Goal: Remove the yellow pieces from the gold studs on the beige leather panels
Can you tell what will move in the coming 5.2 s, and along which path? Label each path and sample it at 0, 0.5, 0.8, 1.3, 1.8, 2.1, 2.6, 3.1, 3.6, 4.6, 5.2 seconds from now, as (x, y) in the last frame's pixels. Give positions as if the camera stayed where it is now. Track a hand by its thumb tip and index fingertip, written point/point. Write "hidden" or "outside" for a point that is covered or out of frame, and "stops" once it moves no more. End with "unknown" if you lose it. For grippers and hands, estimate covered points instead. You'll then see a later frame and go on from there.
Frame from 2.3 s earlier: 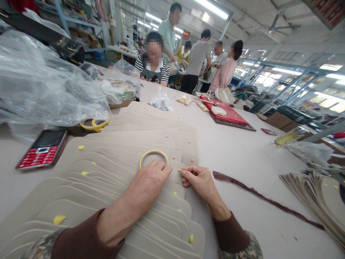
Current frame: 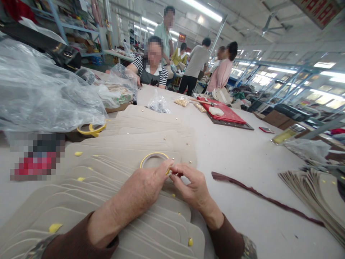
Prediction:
yellow tape roll: (155, 165) (153, 167) (153, 165) (153, 168) (155, 169) (155, 169) (156, 166) (154, 166) (154, 168) (150, 166) (148, 163)
left hand: (163, 177)/(172, 163) (163, 176)/(165, 182) (165, 177)/(165, 183) (162, 181)/(164, 185) (163, 182)/(165, 189) (162, 183)/(165, 189) (162, 181)/(165, 186) (166, 178)/(172, 166) (162, 178)/(164, 183) (159, 178)/(161, 182) (158, 174)/(160, 177)
right hand: (175, 176)/(169, 173) (174, 175)/(171, 178) (178, 172)/(177, 174) (177, 179)/(177, 181) (175, 183)/(174, 188) (178, 184)/(177, 185) (174, 182)/(176, 191) (177, 176)/(172, 171) (176, 179)/(171, 180) (174, 171)/(173, 174) (174, 170)/(171, 174)

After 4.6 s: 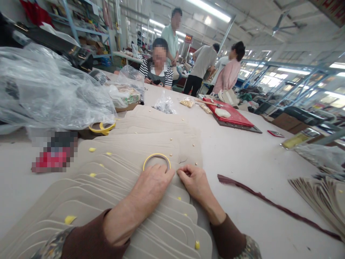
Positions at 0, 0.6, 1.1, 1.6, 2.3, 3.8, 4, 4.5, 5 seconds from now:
yellow tape roll: (157, 165) (155, 162) (149, 155) (145, 162) (135, 173) (152, 171) (151, 171) stops
fanned stack of beige leather panels: (121, 197) (121, 197) (121, 197) (121, 197) (117, 225) (108, 218) stops
left hand: (166, 178)/(167, 182) (164, 174)/(166, 177) (158, 166)/(160, 167) (152, 175)/(155, 176) (144, 186)/(146, 191) (162, 182)/(166, 178) (162, 182)/(162, 186) (162, 185)/(163, 189) (157, 186)/(160, 190)
right hand: (180, 171)/(178, 174) (179, 171)/(176, 175) (176, 171)/(176, 171) (173, 168)/(178, 171) (171, 170)/(176, 173) (173, 181)/(167, 185) (173, 182)/(169, 185) (178, 169)/(179, 173) (175, 187)/(180, 191)

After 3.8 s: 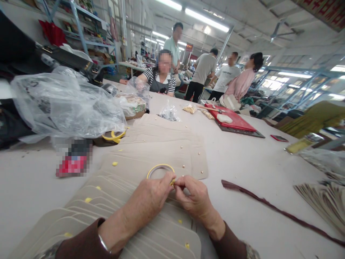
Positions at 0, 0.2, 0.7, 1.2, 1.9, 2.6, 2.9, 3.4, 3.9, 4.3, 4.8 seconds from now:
left hand: (170, 186)/(173, 182) (170, 186)/(170, 190) (169, 189)/(170, 193) (165, 190)/(168, 194) (166, 192)/(168, 196) (171, 190)/(177, 187) (174, 192)/(179, 181) (173, 192)/(175, 193) (169, 190)/(171, 195) (164, 192)/(168, 195) (164, 190)/(167, 194)
right hand: (180, 186)/(174, 189) (180, 186)/(176, 189) (184, 174)/(185, 178) (182, 191)/(186, 195) (186, 191)/(184, 189) (183, 196)/(188, 209) (183, 191)/(177, 187) (184, 192)/(179, 196) (186, 184)/(187, 187) (185, 186)/(184, 192) (186, 187)/(184, 189)

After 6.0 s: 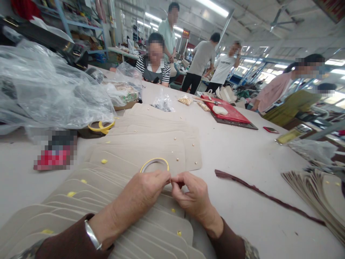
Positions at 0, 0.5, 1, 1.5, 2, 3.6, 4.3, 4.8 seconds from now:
yellow tape roll: (155, 170) (154, 167) (152, 170) (152, 170) (157, 170) (153, 163) (149, 167) (154, 168)
left hand: (164, 182)/(166, 185) (163, 182)/(164, 187) (160, 183)/(162, 186) (161, 182)/(163, 187) (166, 181)/(173, 177) (152, 176)/(161, 179) (157, 180)/(162, 183) unknown
right hand: (176, 183)/(172, 185) (180, 177)/(182, 180) (179, 182)/(178, 187) (181, 183)/(178, 186) (178, 184)/(180, 193) (183, 165)/(183, 168) (178, 175)/(177, 169) unknown

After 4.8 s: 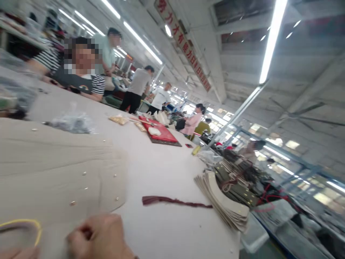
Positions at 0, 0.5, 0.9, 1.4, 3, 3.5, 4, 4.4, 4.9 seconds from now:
yellow tape roll: (26, 243) (41, 239) (27, 250) (16, 252) (7, 249) outside (29, 240) (28, 248) (20, 249)

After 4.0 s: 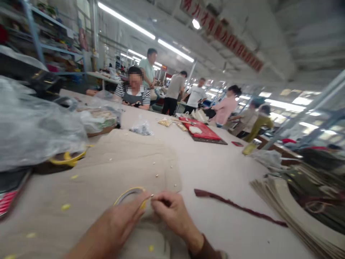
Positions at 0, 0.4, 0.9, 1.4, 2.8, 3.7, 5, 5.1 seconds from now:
yellow tape roll: (130, 200) (131, 205) (128, 204) (121, 201) (127, 203) (132, 200) (130, 201) (131, 197)
left hand: (137, 215)/(148, 201) (139, 216)/(147, 204) (138, 215)/(139, 223) (131, 216)/(135, 218) (141, 212)/(146, 196) (144, 209)/(144, 214) stops
right hand: (153, 207)/(148, 211) (149, 214)/(142, 218) (150, 205)/(149, 211) (151, 199)/(152, 205) (152, 206)/(147, 204) (162, 200)/(162, 205) (161, 212)/(157, 217) (159, 210)/(155, 215)

